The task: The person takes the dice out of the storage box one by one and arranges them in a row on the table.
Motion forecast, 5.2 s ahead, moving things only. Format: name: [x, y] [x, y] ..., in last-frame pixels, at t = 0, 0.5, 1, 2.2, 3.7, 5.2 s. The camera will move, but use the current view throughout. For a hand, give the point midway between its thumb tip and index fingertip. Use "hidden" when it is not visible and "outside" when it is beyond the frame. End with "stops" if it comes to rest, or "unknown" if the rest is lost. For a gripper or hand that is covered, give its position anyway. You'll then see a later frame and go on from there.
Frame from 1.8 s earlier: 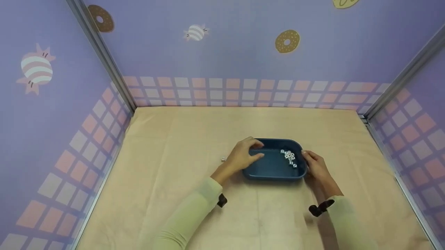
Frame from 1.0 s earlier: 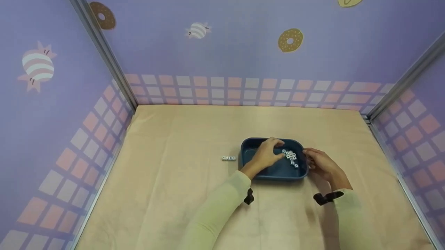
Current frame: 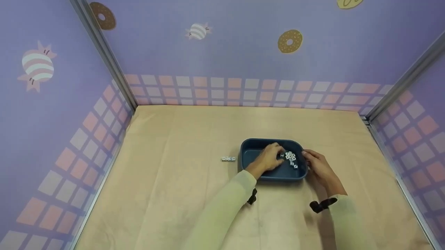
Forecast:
small white die: [282, 155] [281, 159] [275, 149] [220, 159] hidden [221, 159]
left hand: [282, 154] [280, 155] [273, 146] [218, 155] [243, 144] [291, 162]

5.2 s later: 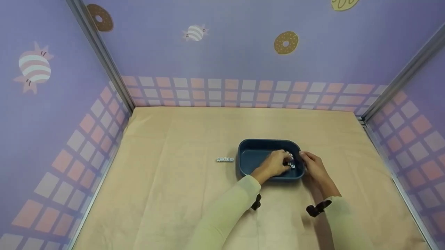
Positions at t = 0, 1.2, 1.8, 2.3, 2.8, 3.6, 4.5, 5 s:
small white die: [289, 163] [290, 159] [256, 152] [220, 155] [214, 159] stops
left hand: [288, 162] [288, 157] [255, 150] [219, 152] [212, 157] [215, 158] [217, 157] [237, 145]

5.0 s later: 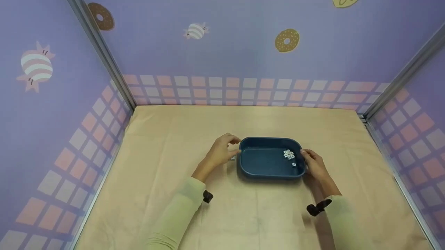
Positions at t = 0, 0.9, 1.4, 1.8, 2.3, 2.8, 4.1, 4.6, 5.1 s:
small white die: [294, 165] [294, 165] [294, 165] [294, 165] [292, 167] [289, 158] [213, 156] stops
left hand: [238, 143] [289, 154] [293, 160] [294, 164] [291, 164] [288, 155] [213, 154] stops

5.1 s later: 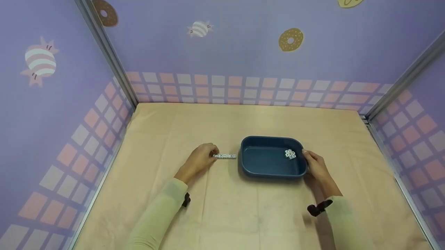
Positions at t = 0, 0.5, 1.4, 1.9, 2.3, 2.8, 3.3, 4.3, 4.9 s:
small white die: hidden hidden [287, 155] [287, 155] [288, 156] [287, 157] [286, 156] [251, 148] [210, 152]
left hand: [215, 154] [221, 149] [277, 145] [287, 153] [286, 154] [284, 155] [284, 153] [250, 146] [208, 150]

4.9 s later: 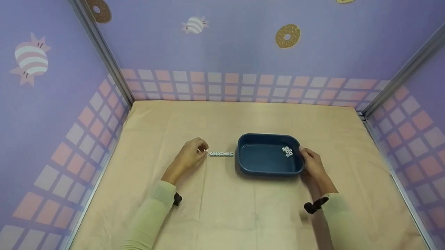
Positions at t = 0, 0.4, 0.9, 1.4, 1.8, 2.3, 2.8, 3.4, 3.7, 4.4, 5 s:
left hand: [205, 148] [205, 150] [208, 151] [209, 151] [209, 150] [219, 141] [260, 137] [286, 149] [287, 152] [287, 157] [288, 147]

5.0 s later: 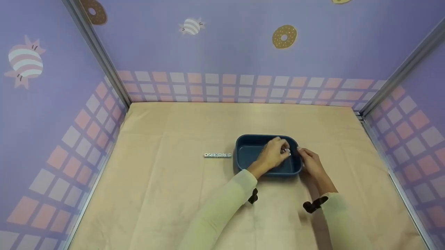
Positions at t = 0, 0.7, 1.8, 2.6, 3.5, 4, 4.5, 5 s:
small white die: [286, 150] [245, 138] [201, 154] stops
left hand: [286, 148] [242, 137] [201, 149] [205, 151] [204, 151] [216, 140] [259, 137] [279, 144]

